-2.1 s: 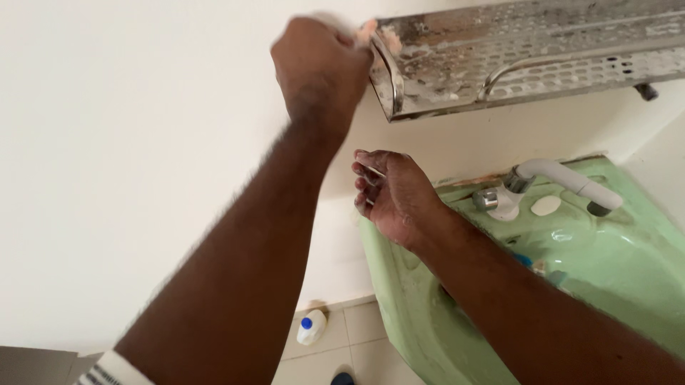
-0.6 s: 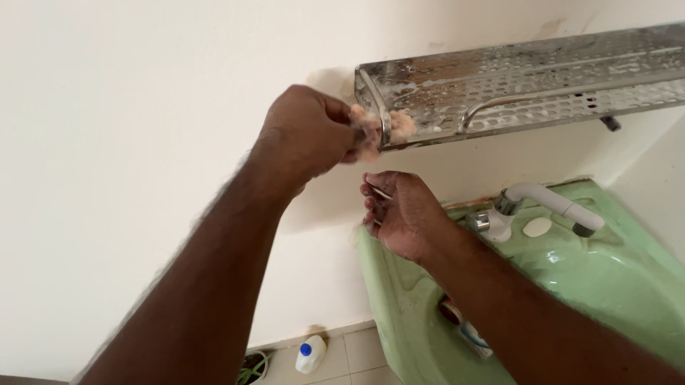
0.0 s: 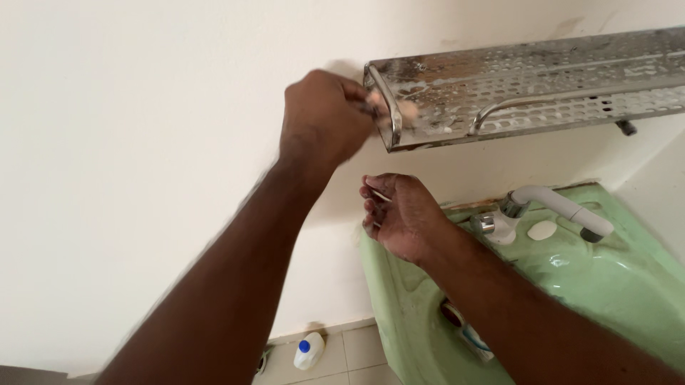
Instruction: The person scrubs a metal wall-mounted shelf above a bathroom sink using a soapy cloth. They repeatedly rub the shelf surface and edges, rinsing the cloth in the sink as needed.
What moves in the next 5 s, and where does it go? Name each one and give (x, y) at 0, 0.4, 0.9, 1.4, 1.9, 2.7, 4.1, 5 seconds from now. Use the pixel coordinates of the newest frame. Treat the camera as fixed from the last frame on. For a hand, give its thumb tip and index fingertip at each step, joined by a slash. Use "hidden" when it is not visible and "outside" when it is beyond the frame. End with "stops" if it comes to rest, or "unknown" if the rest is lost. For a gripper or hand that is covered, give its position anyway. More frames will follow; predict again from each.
soapy peach-colored cloth: (387, 109) (391, 125) (381, 86) (348, 79) (351, 71) (385, 98) (373, 69) (369, 81)
left hand: (379, 116)/(370, 105) (378, 109)/(369, 119) (373, 83)/(358, 99) (338, 76)/(327, 75) (350, 73)/(345, 77) (361, 99)/(360, 93) (359, 78)/(354, 72) (359, 95)/(361, 85)
right hand: (371, 183)/(368, 184) (377, 181)/(372, 182) (379, 185)/(374, 186) (404, 146)/(407, 167) (360, 66)/(373, 68) (392, 75)/(390, 71) (378, 63)/(384, 64) (373, 69)/(384, 72)

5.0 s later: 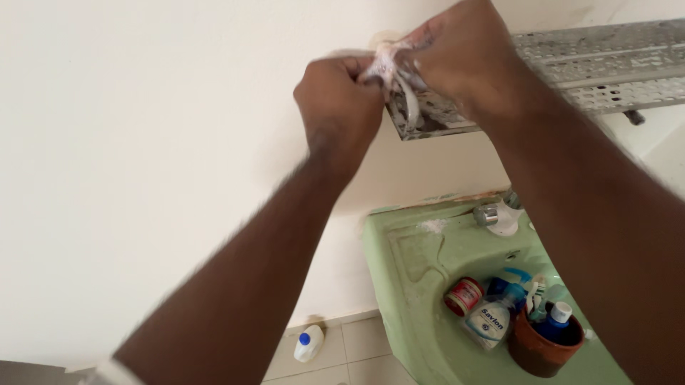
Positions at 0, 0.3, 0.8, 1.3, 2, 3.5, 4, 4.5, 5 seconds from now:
soapy peach-colored cloth: (387, 62) (387, 64) (390, 51) (379, 50) (429, 30) (534, 83) (492, 56) (582, 53) (510, 53)
left hand: (377, 76)/(379, 66) (381, 81)/(380, 73) (377, 62)/(383, 45) (367, 70)/(366, 58) (423, 45)/(420, 38) (525, 110)/(514, 116) (482, 104)/(467, 83) (426, 101)/(434, 90) (421, 111)/(427, 93)
right hand: (392, 50)/(403, 54) (402, 61)/(409, 61) (405, 43)/(403, 50) (399, 43)/(403, 42) (445, 32)/(451, 27) (546, 102)/(549, 94) (479, 92)/(492, 80) (561, 74)/(566, 70) (518, 68)/(515, 71)

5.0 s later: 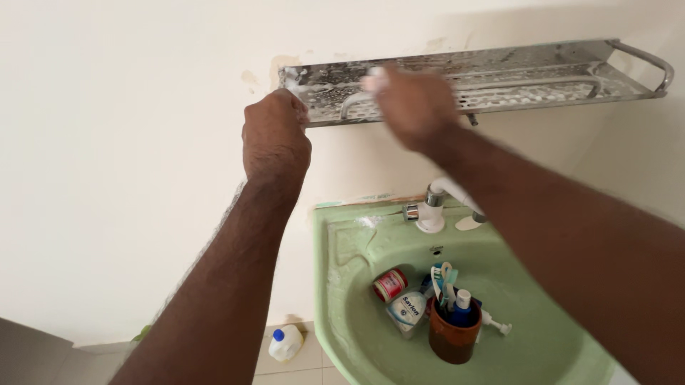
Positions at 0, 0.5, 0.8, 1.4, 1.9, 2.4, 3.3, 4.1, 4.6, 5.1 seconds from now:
soapy peach-colored cloth: (375, 81) (444, 79) (489, 74) (515, 75) (579, 82) (432, 82) (557, 68) (615, 73) (587, 69) (580, 63)
left hand: (297, 128)/(302, 115) (369, 103)/(374, 103) (407, 96)/(405, 101) (463, 103)/(474, 91) (465, 102)/(473, 89) (411, 101)/(412, 94) (445, 109)/(449, 79) (506, 136)/(518, 77) (514, 133)/(522, 79) (535, 128)/(527, 78)
right hand: (380, 93)/(384, 94) (451, 93)/(454, 91) (492, 84)/(493, 86) (526, 86)/(532, 79) (594, 68)/(572, 81) (434, 89)/(443, 82) (571, 86)/(569, 81) (616, 70)/(622, 64) (593, 69)/(605, 67) (580, 91)/(586, 86)

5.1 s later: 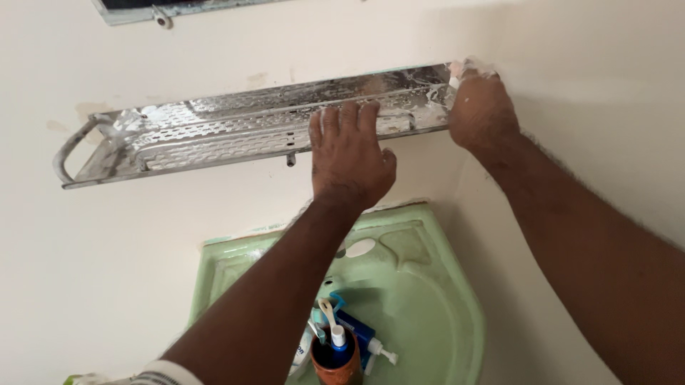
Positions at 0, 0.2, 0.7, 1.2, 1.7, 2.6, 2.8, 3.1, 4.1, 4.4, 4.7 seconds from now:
soapy peach-colored cloth: (458, 74) (448, 80) (439, 77) (453, 71) (464, 90) (456, 81) (462, 77) (483, 103) (489, 102) (494, 109) (470, 89)
left hand: (384, 154)/(371, 103) (390, 161)/(373, 103) (399, 161)/(378, 97) (399, 166)/(383, 99) (397, 169)/(380, 100) (400, 168)/(388, 101) (403, 169)/(388, 101) (403, 171)/(388, 100) (407, 172)/(395, 102) (408, 175)/(396, 104) (404, 170)/(392, 100)
right hand: (460, 103)/(469, 96) (461, 95)/(468, 90) (457, 92)/(469, 84) (464, 99)/(473, 91) (465, 92)/(465, 93) (456, 90)/(464, 85) (462, 80)/(459, 86) (492, 109)/(489, 106) (493, 100)/(479, 102) (498, 123)/(497, 119) (478, 99)/(480, 102)

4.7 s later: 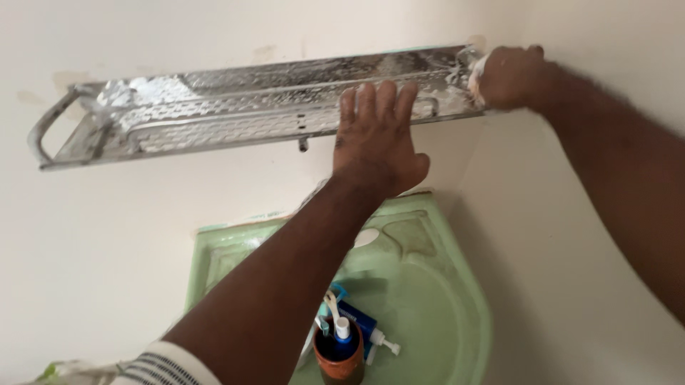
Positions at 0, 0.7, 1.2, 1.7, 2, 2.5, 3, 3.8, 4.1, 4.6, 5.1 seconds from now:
soapy peach-colored cloth: (477, 78) (505, 92) (501, 91) (507, 80) (448, 103) (475, 76) (407, 75) (296, 86) (308, 83) (283, 90) (176, 103)
left hand: (416, 158)/(405, 83) (416, 156)/(405, 80) (422, 158)/(414, 81) (403, 152)/(404, 76) (363, 152)/(372, 82) (324, 157)/(331, 89) (273, 156)/(276, 104) (214, 172)/(202, 124) (208, 178)/(191, 123) (205, 179)/(189, 120) (213, 187)/(179, 123)
right hand: (485, 88)/(486, 92) (511, 88)/(495, 88) (518, 100)/(521, 96) (523, 91)/(533, 77) (468, 121)/(468, 99) (479, 92)/(484, 84) (409, 86)/(422, 75) (276, 70)/(294, 63) (256, 73)/(273, 67) (284, 82)/(294, 73) (177, 97)/(178, 82)

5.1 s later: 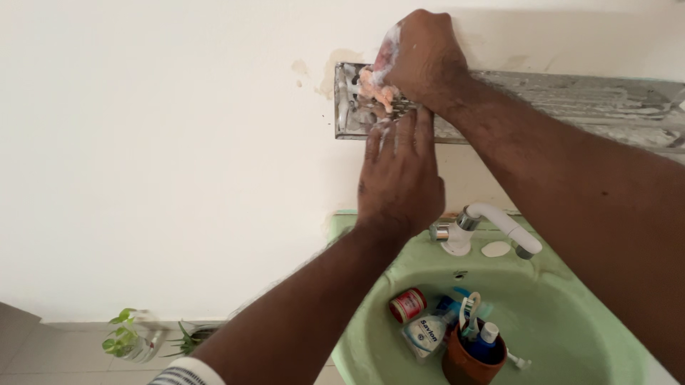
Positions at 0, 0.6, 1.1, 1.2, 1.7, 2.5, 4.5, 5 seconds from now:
soapy peach-colored cloth: (377, 88) (360, 88) (384, 93) (444, 93) (512, 87) (491, 79) hidden (589, 87)
left hand: (425, 173)/(417, 106) (411, 176)/(406, 115) (409, 175)/(403, 114) (411, 171)/(402, 110) (490, 163)/(501, 101) (455, 163)/(465, 100) (415, 175)/(405, 112) (515, 162)/(524, 96)
right hand: (380, 82)/(387, 68) (377, 87)/(369, 75) (394, 90)/(387, 78) (450, 101)/(455, 83) (527, 91)/(538, 78) (477, 65)/(477, 58) unknown

